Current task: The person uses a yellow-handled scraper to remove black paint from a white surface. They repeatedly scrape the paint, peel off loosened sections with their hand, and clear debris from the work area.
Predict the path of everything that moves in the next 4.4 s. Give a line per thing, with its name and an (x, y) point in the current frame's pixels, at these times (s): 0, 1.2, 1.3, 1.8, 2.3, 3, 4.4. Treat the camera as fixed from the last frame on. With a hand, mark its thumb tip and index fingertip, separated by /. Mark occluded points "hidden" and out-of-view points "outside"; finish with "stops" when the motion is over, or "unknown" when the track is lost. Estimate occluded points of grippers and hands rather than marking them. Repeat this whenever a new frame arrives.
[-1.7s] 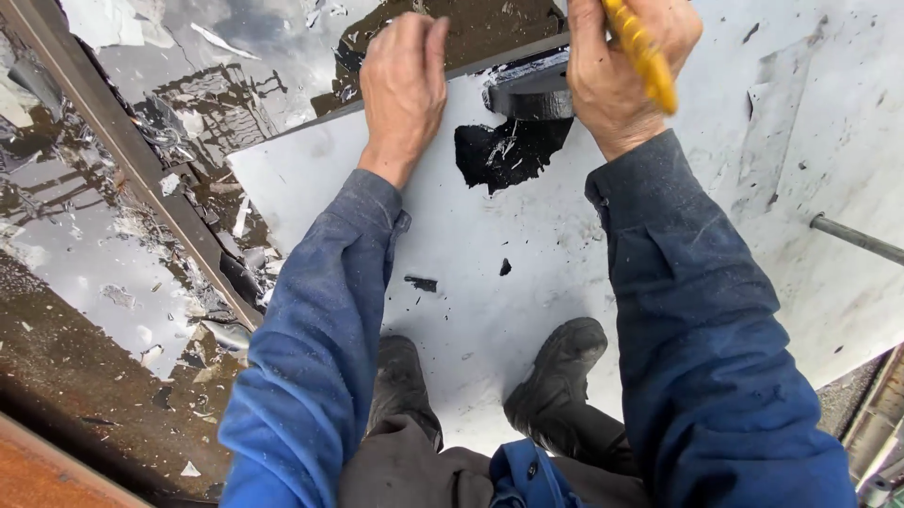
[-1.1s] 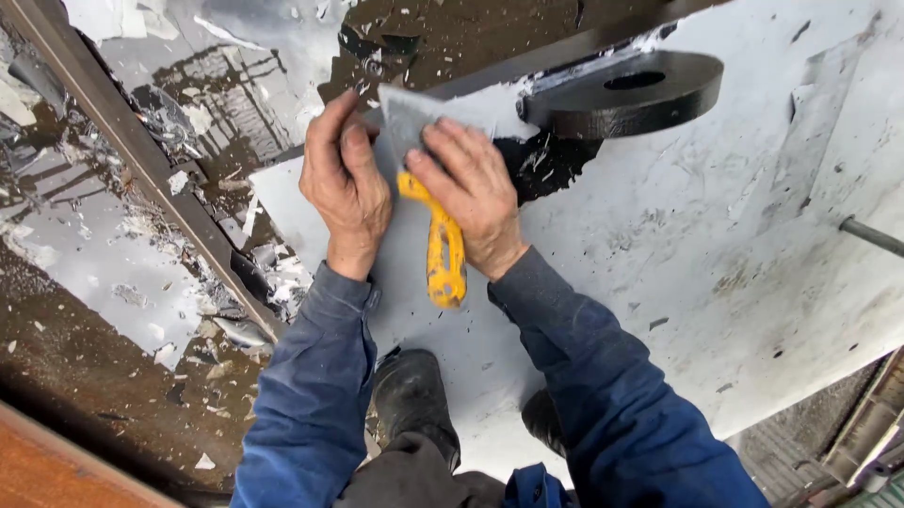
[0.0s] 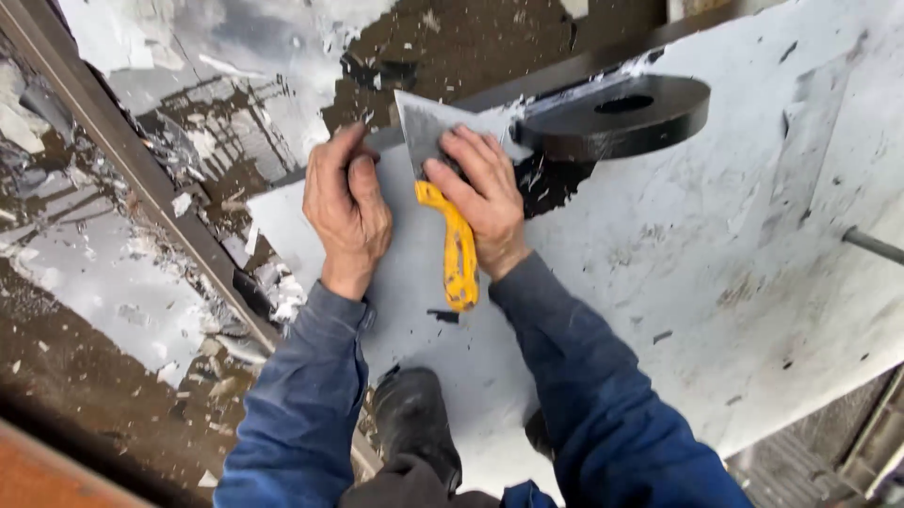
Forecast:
yellow-handled scraper: (442, 199) (460, 160) (437, 163) (427, 198) (448, 150) (426, 251) (521, 234)
left hand: (360, 141)/(355, 115) (370, 140)/(364, 113) (370, 141)/(363, 113) (369, 142)/(357, 104) (372, 146)/(360, 104) (363, 143)/(358, 98) (389, 136)/(380, 109)
right hand: (433, 179)/(428, 151) (443, 165)/(437, 131) (439, 162)/(438, 124) (435, 170)/(429, 132) (437, 164)/(430, 118) (432, 243)/(429, 202) (528, 233)/(534, 205)

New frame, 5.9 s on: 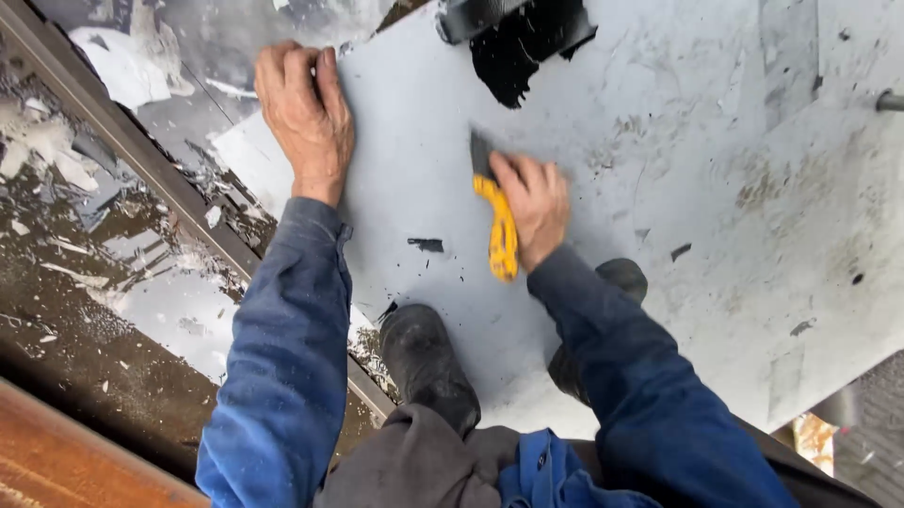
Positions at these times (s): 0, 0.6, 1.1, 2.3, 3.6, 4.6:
yellow-handled scraper: (493, 198) (526, 112) (467, 176) (857, 171) (701, 89) hidden
left hand: (327, 52)/(318, 56) (346, 57)/(332, 43) (347, 64)/(338, 63) (575, 288)/(566, 233) (556, 207)/(552, 153) (595, 184)/(599, 141)
right hand: (506, 174)/(496, 145) (525, 121)/(523, 101) (481, 166)/(467, 139) (810, 192)/(810, 160) (718, 86)/(714, 84) unknown

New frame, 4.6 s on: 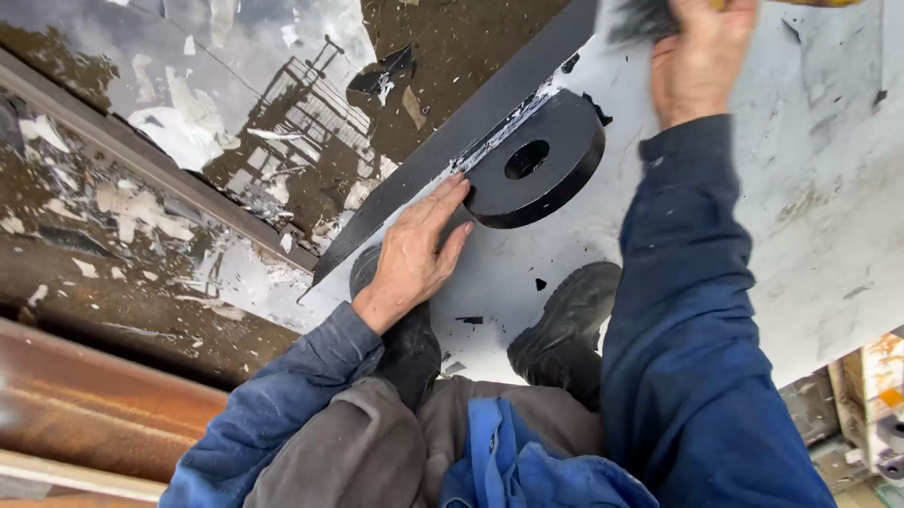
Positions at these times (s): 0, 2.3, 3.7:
left hand: (467, 232)/(463, 186) (440, 249)/(431, 213) (447, 141)/(425, 91)

